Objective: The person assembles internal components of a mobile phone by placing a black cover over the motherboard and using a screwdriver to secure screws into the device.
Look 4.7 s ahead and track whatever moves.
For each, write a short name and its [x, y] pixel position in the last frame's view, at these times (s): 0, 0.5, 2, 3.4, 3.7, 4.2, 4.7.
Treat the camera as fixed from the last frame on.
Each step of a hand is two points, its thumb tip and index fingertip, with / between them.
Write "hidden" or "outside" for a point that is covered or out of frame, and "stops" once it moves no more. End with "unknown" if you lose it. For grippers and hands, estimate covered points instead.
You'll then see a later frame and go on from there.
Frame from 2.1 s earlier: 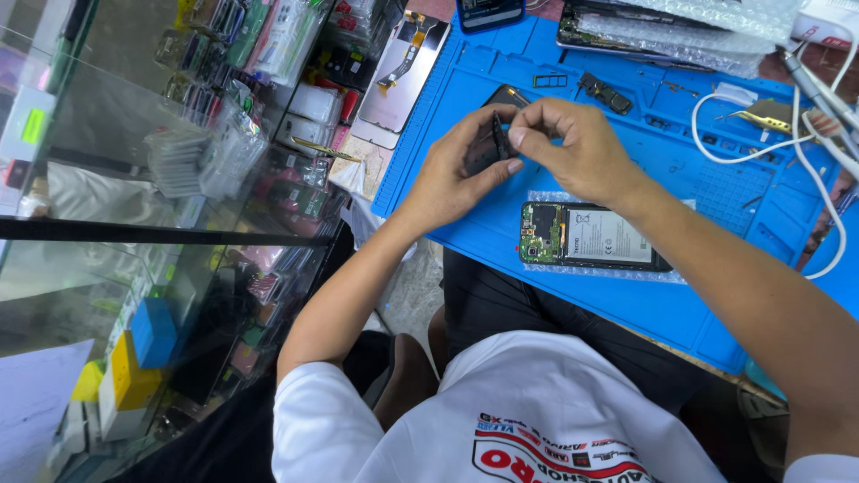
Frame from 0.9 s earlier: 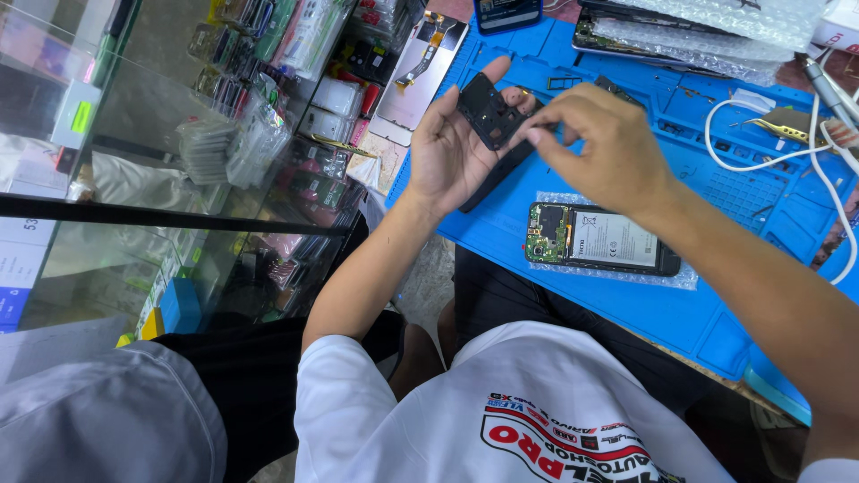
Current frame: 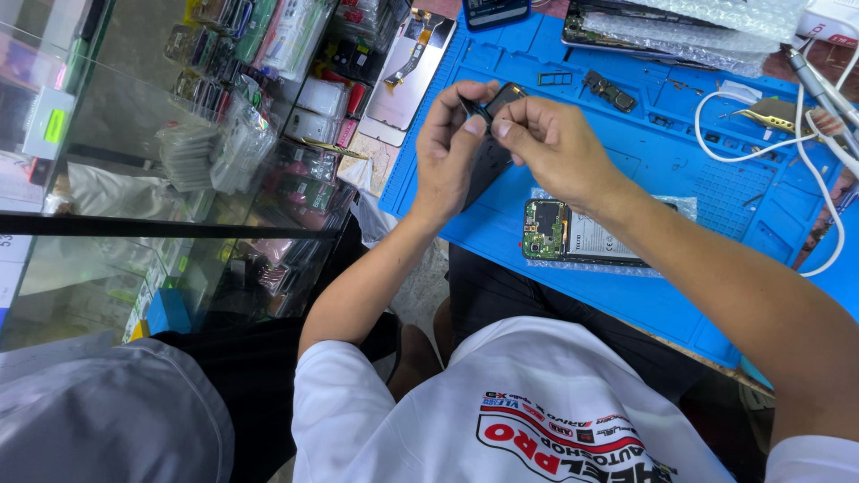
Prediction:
black motherboard cover: [475, 110] [462, 124] [502, 126] hidden hidden [617, 137] [610, 141]
tiny black scrap of tape: hidden hidden hidden hidden [694, 116] [669, 124] [657, 147]
left hand: [477, 123]/[480, 91] [421, 111]/[473, 72] [451, 98]/[510, 78] [666, 136]/[688, 92] [669, 131]/[690, 99] [654, 131]/[658, 114] [647, 144]/[645, 140]
right hand: [493, 126]/[490, 132] [584, 73]/[580, 77] [539, 137]/[546, 134] [686, 120]/[673, 114] [698, 127]/[682, 124] [689, 154]/[677, 136] [663, 148]/[675, 145]

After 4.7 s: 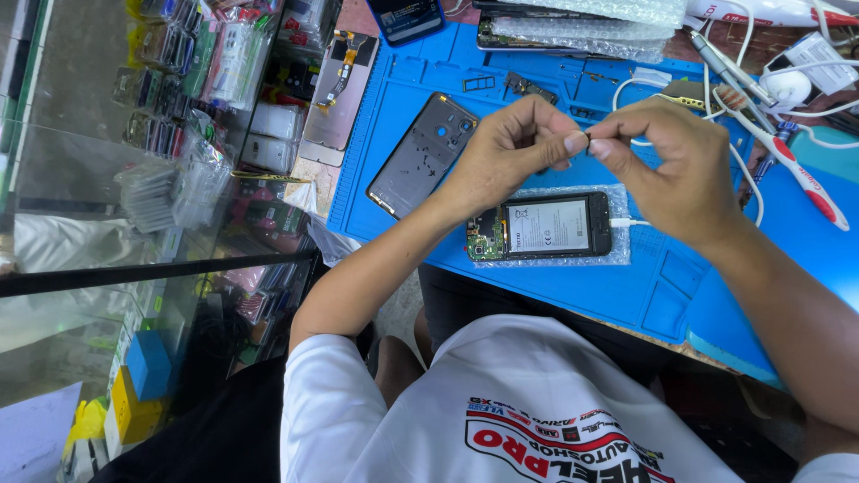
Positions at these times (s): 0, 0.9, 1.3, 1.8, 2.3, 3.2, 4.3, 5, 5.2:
black motherboard cover: [551, 137] [543, 143] [543, 143] [543, 143] [560, 164] [490, 171] [486, 236] [529, 215] [530, 211]
tiny black scrap of tape: [588, 141] [578, 153] [297, 191] hidden hidden hidden hidden hidden hidden
left hand: [577, 140]/[577, 134] [556, 152]/[574, 152] [287, 183]/[275, 180] [322, 246]/[310, 260] [330, 239]/[321, 241] [456, 174]/[456, 164] [480, 270]/[486, 225] [519, 235]/[523, 182] [523, 233]/[526, 178]
right hand: [593, 142]/[603, 138] [590, 159]/[568, 137] [590, 158]/[575, 129] [552, 160]/[549, 130] [569, 179]/[548, 139] [551, 214]/[555, 150] [559, 282]/[563, 214] [609, 241]/[611, 207] [568, 249]/[548, 232]

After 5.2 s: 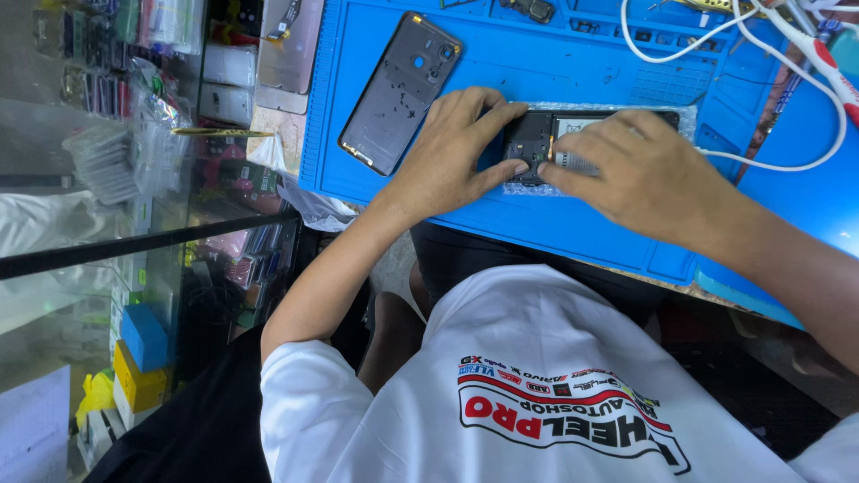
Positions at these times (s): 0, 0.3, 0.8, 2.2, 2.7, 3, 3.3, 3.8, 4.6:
black motherboard cover: [529, 145] [528, 148] [530, 152] [539, 159] stops
left hand: [522, 172]/[524, 106] [513, 180]/[521, 107] [514, 185]/[525, 111] [536, 200]/[529, 118] [526, 195]/[543, 122] [527, 195]/[543, 119] [528, 191]/[547, 120] [534, 185]/[541, 122] [538, 193]/[535, 119]
right hand: [575, 186]/[551, 168] [574, 190]/[546, 178] [575, 201]/[546, 183] [566, 201]/[559, 158] [584, 211]/[560, 197] [574, 206]/[553, 200] [571, 206]/[551, 197] [575, 205]/[554, 181] [601, 164]/[618, 107]

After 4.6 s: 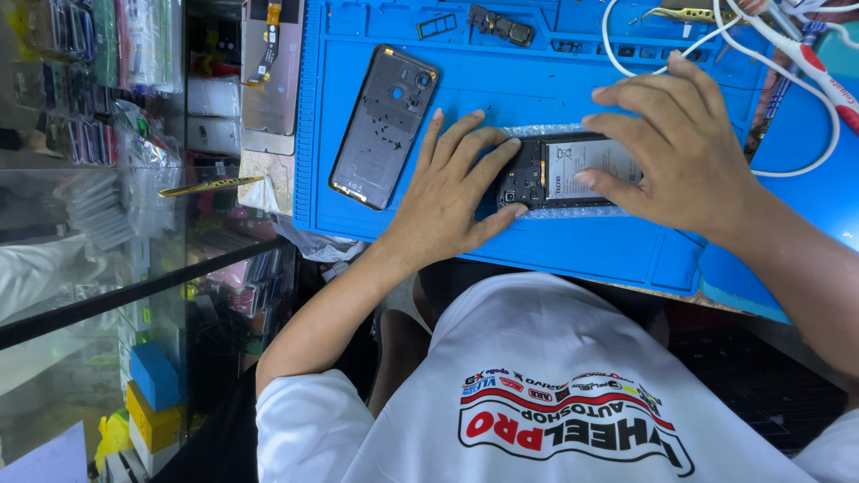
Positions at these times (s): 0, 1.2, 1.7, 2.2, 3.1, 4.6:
slim silver tool with black tip: hidden hidden hidden hidden [616, 46] [595, 45]
left hand: [522, 212]/[512, 139] [525, 198]/[536, 133] [515, 195]/[508, 137] [507, 208]/[503, 154] [505, 210]/[497, 161] [485, 149]/[474, 146]
right hand: [581, 180]/[593, 125] outside [633, 327]/[616, 335] [742, 1]/outside [681, 43]/[684, 26] [530, 216]/[529, 132]

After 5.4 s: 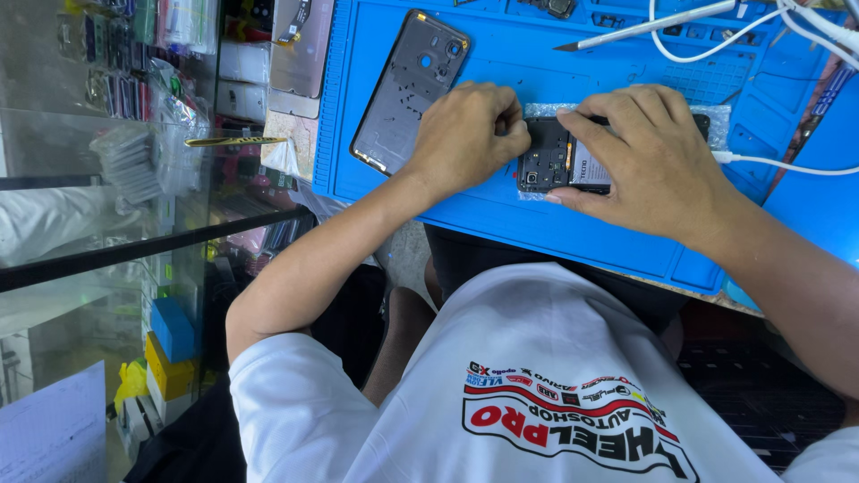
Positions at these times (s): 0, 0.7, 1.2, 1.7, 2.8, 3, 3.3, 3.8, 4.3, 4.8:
black motherboard cover: [544, 153] [549, 161] [548, 177] [538, 139] [575, 106] [575, 116] [567, 127] [570, 142] [571, 122] [566, 130]
left hand: [523, 130]/[506, 130] [533, 205]/[572, 143] [525, 207]/[578, 144] [541, 161]/[541, 82] [583, 109]/[590, 91] [581, 117]/[585, 105] [575, 129]/[577, 113] [584, 150]/[589, 124] [554, 154]/[595, 126] [555, 155]/[592, 140]
right hand: [556, 204]/[567, 119] [591, 210]/[586, 114] [583, 220]/[587, 128] [577, 187]/[589, 116] [640, 106]/[630, 99] [640, 105]/[630, 99] [630, 116]/[623, 114] [627, 131]/[632, 122] [635, 126]/[619, 125] [627, 137]/[610, 134]

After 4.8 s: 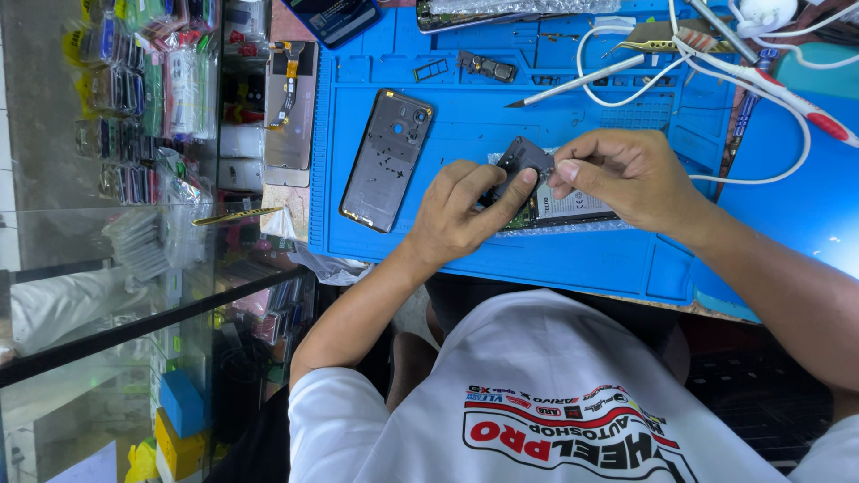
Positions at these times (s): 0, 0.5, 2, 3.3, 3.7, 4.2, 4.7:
black motherboard cover: [522, 168] [455, 120] [532, 163] [509, 195] stops
left hand: [510, 192]/[534, 177] [463, 137]/[436, 99] [483, 173]/[477, 183] [480, 198]/[479, 174] [482, 203]/[481, 175] [493, 216]/[491, 166] [498, 227]/[492, 170]
right hand: [570, 170]/[557, 169] [567, 170]/[553, 159] [547, 207]/[545, 155] [523, 238]/[516, 189] [523, 235]/[517, 196] [528, 224]/[515, 189] [520, 233]/[510, 186]

